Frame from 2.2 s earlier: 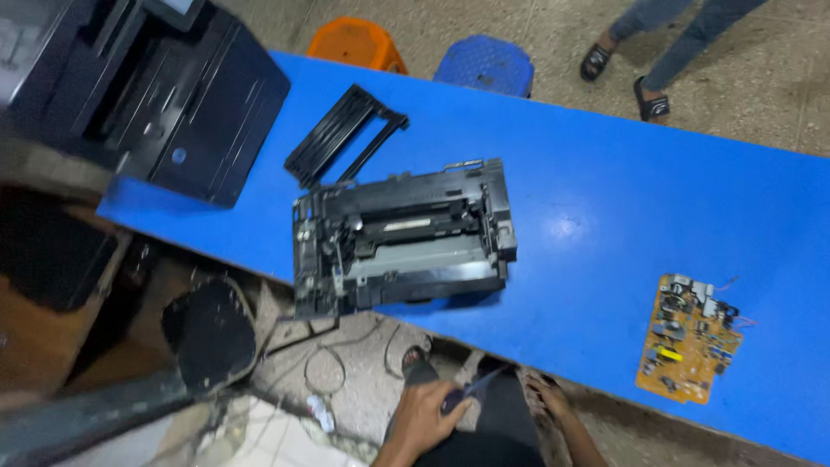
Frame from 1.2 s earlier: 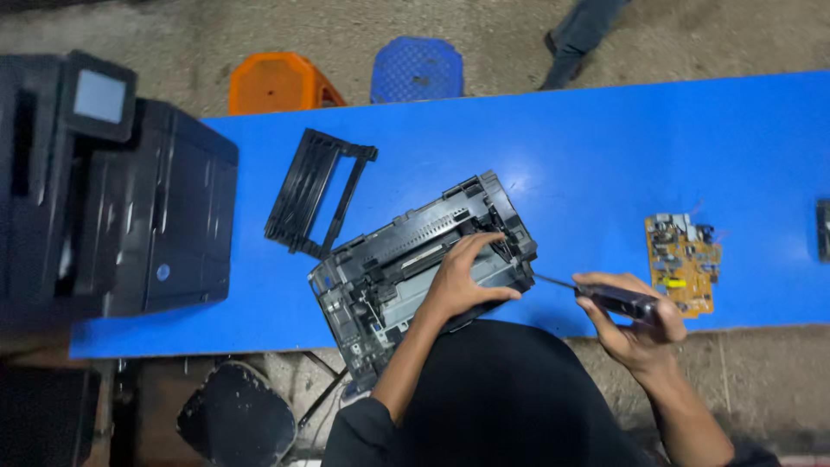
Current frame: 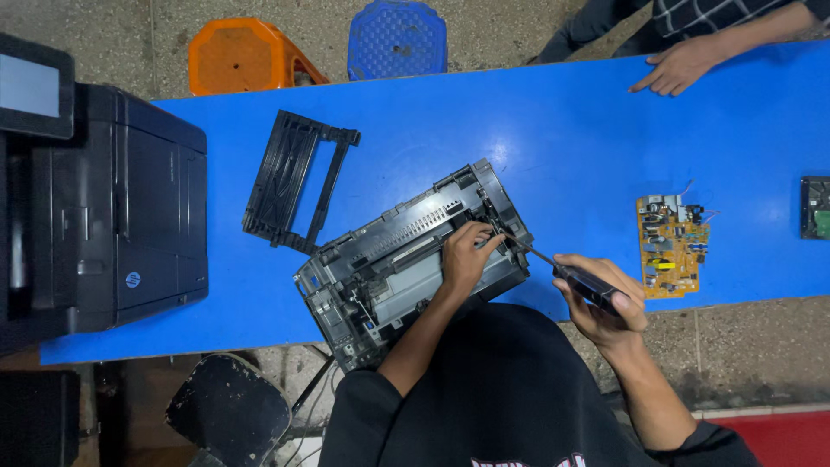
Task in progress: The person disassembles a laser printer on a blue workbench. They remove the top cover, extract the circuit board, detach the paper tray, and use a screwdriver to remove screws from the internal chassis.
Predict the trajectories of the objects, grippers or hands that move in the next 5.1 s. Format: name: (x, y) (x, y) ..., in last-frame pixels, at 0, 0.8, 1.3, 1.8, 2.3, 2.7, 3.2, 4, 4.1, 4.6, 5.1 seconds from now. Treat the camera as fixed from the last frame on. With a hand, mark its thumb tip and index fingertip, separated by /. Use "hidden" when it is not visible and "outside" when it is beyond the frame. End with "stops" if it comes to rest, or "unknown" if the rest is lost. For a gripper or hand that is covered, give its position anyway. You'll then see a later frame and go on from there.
black-handled screwdriver: (573, 276) (528, 245) hidden hidden hidden (527, 238) (526, 239) (534, 252) (529, 249) (535, 252) (561, 249)
left hand: (504, 238)/(492, 229) (510, 244)/(522, 228) (516, 244)/(518, 236) (517, 238)/(521, 231) (509, 245)/(519, 228) (512, 241)/(526, 224) (515, 241)/(528, 235) (528, 251)/(526, 242) (527, 255)/(530, 242) (535, 253)/(534, 236) (508, 230)/(491, 224)
right hand: (550, 278)/(614, 285) (560, 268)/(549, 252) (567, 270)/(564, 259) (558, 261)/(562, 248) (543, 264)/(550, 259) (555, 273)/(558, 265) (561, 272)/(561, 274) (598, 282)/(577, 258) (576, 297)/(573, 279) (581, 295)/(574, 281) (610, 279)/(567, 251)

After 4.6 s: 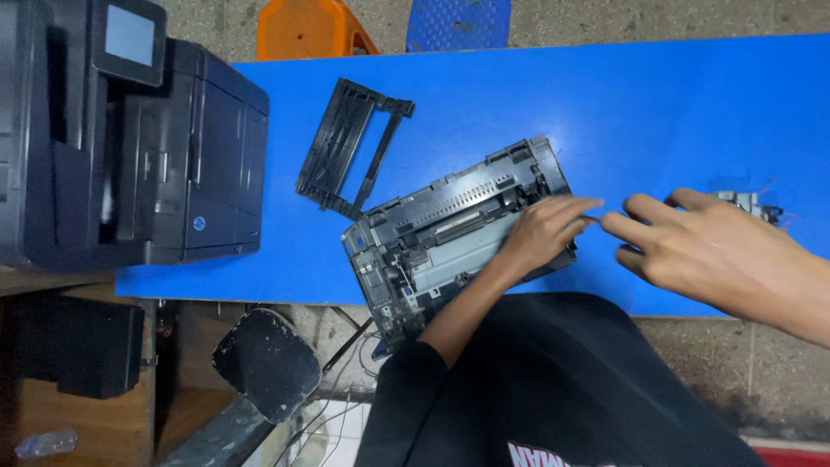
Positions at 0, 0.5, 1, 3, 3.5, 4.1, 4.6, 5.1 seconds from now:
black laser printer chassis: (458, 236) (463, 234) (446, 237) (444, 174) (444, 174) (444, 174) (440, 195) (436, 202)
black-handled screwdriver: (594, 219) (621, 216) (717, 260) (653, 192) stops
red and white screwdriver: hidden hidden hidden hidden hidden hidden (652, 275) (593, 190)
left hand: (590, 227)/(590, 210) (563, 201)/(544, 196) (550, 197)/(545, 193) (480, 274)/(481, 253) (469, 280)/(470, 263) (512, 227)/(504, 209) (553, 206)/(546, 180) (553, 185)/(520, 152)
right hand: (641, 264)/(635, 249) (677, 246)/(631, 215) (740, 288)/(754, 282) unknown

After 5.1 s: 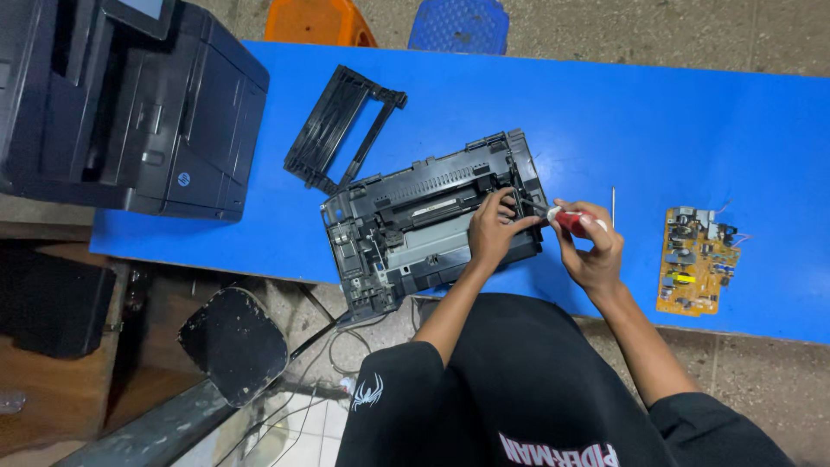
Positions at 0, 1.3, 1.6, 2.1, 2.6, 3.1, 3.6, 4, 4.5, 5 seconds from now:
black laser printer chassis: (432, 223) (433, 216) (438, 222) (441, 227) (439, 232) (436, 227) (436, 227) (454, 221) (443, 235) (442, 232)
red and white screwdriver: (571, 222) (559, 201) (554, 194) (551, 208) (563, 208) (672, 259) (685, 222) (550, 163) (474, 123) (475, 116)
left hand: (538, 219)/(512, 188) (538, 205)/(546, 193) (540, 204)/(538, 187) (539, 211)/(543, 194) (528, 215)/(513, 193) (545, 261)/(551, 256) (579, 273)/(561, 253) (456, 203)/(443, 179) (459, 188)/(471, 141) (462, 185)/(471, 136)
right hand: (552, 222)/(583, 213) (555, 233)/(556, 211) (552, 213)/(563, 193) (559, 224)/(549, 202) (565, 214)/(570, 204) (686, 260)/(690, 238) (690, 234)/(726, 213) (551, 175)/(576, 144) (475, 136)/(474, 98) (479, 128)/(484, 92)

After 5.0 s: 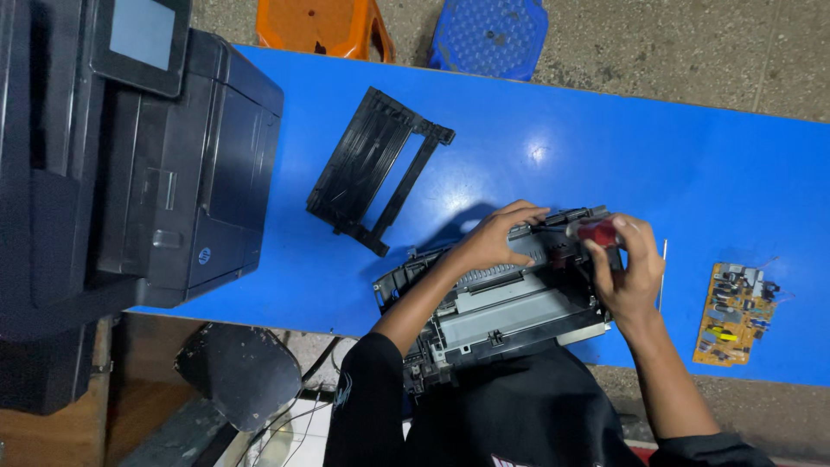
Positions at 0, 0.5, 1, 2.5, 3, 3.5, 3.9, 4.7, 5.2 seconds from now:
black laser printer chassis: (493, 298) (506, 306) (504, 319) (509, 321) (510, 309) (503, 319) (507, 317) (504, 317) (500, 329)
red and white screwdriver: (590, 232) (567, 243) (562, 251) (575, 246) (601, 236) (510, 266) (491, 271) (453, 282) (444, 288)
left hand: (532, 266)/(551, 211) (544, 243)/(562, 231) (558, 246)/(558, 231) (565, 235)/(556, 221) (517, 215)/(531, 205) (478, 243)/(493, 242) (469, 249)/(486, 246) (456, 276)/(472, 264) (455, 272)/(458, 260)
right hand: (586, 238)/(616, 217) (592, 273)/(585, 265) (577, 267)/(559, 249) (578, 265)/(565, 229) (604, 249)/(606, 221) (511, 272)/(512, 259) (491, 280)/(495, 267) (481, 311)/(474, 302) (473, 312)/(474, 300)

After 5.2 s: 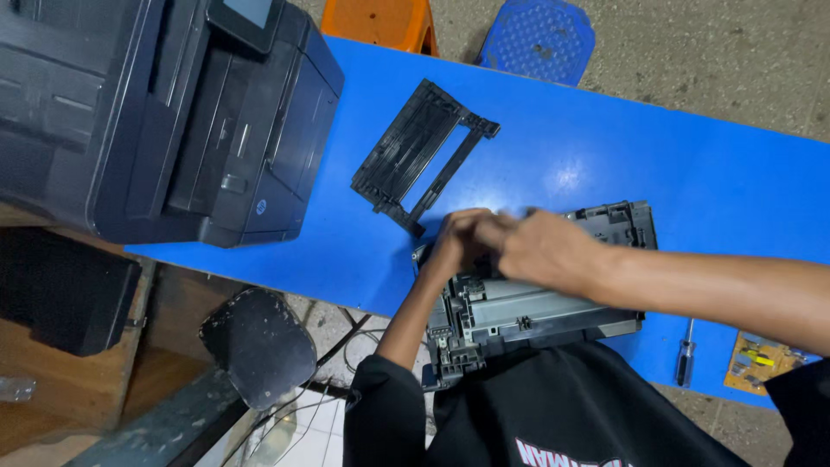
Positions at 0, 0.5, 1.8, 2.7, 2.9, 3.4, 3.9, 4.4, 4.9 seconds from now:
black laser printer chassis: (534, 291) (523, 301) (537, 303) (539, 301) (542, 294) (558, 271) (548, 272) stops
red and white screwdriver: (488, 236) (483, 236) (491, 233) (575, 216) (617, 196) (641, 208) (637, 200) stops
left hand: (489, 241)/(494, 228) (490, 246)/(488, 230) (497, 234)/(489, 224) (495, 227)/(505, 212) (497, 220)/(506, 213) (479, 196)/(487, 189) (577, 197)/(591, 197) (579, 208)/(595, 208) (579, 209)/(596, 206)
right hand: (515, 259)/(515, 249) (507, 254)/(515, 248) (503, 253)/(497, 227) (572, 223)/(567, 203) (625, 203)/(622, 182) (633, 219)/(648, 205) (634, 213)/(644, 197) stops

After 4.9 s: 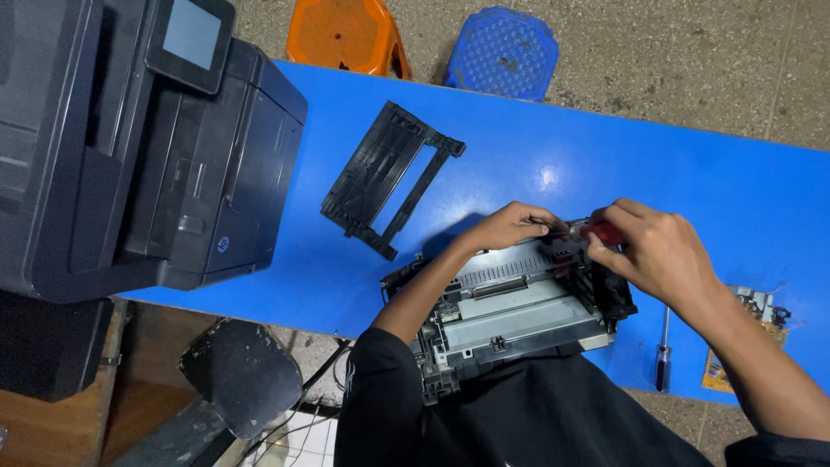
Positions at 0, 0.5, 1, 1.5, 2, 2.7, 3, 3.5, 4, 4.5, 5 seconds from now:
red and white screwdriver: (597, 233) (572, 232) (563, 227) (602, 224) (709, 250) (594, 396) (466, 421) (447, 405) (446, 402) (422, 392) (417, 394)
left hand: (546, 231)/(563, 228) (543, 237)/(560, 230) (549, 234)/(563, 225) (535, 217)/(542, 191) (490, 201)/(493, 202) (438, 283)/(421, 237) (446, 358)/(399, 290) (442, 341)/(404, 284) (436, 339)/(405, 283) (434, 360)/(427, 325) (433, 352)/(433, 341)
right hand: (590, 244)/(599, 226) (573, 265)/(564, 238) (580, 260)/(571, 232) (600, 237)/(604, 215) (722, 262)/(746, 246) (583, 407)/(619, 407) (460, 431)/(461, 438) (442, 420)/(438, 420) (438, 406)/(448, 405) (443, 428)/(436, 415) (418, 432)/(427, 384)

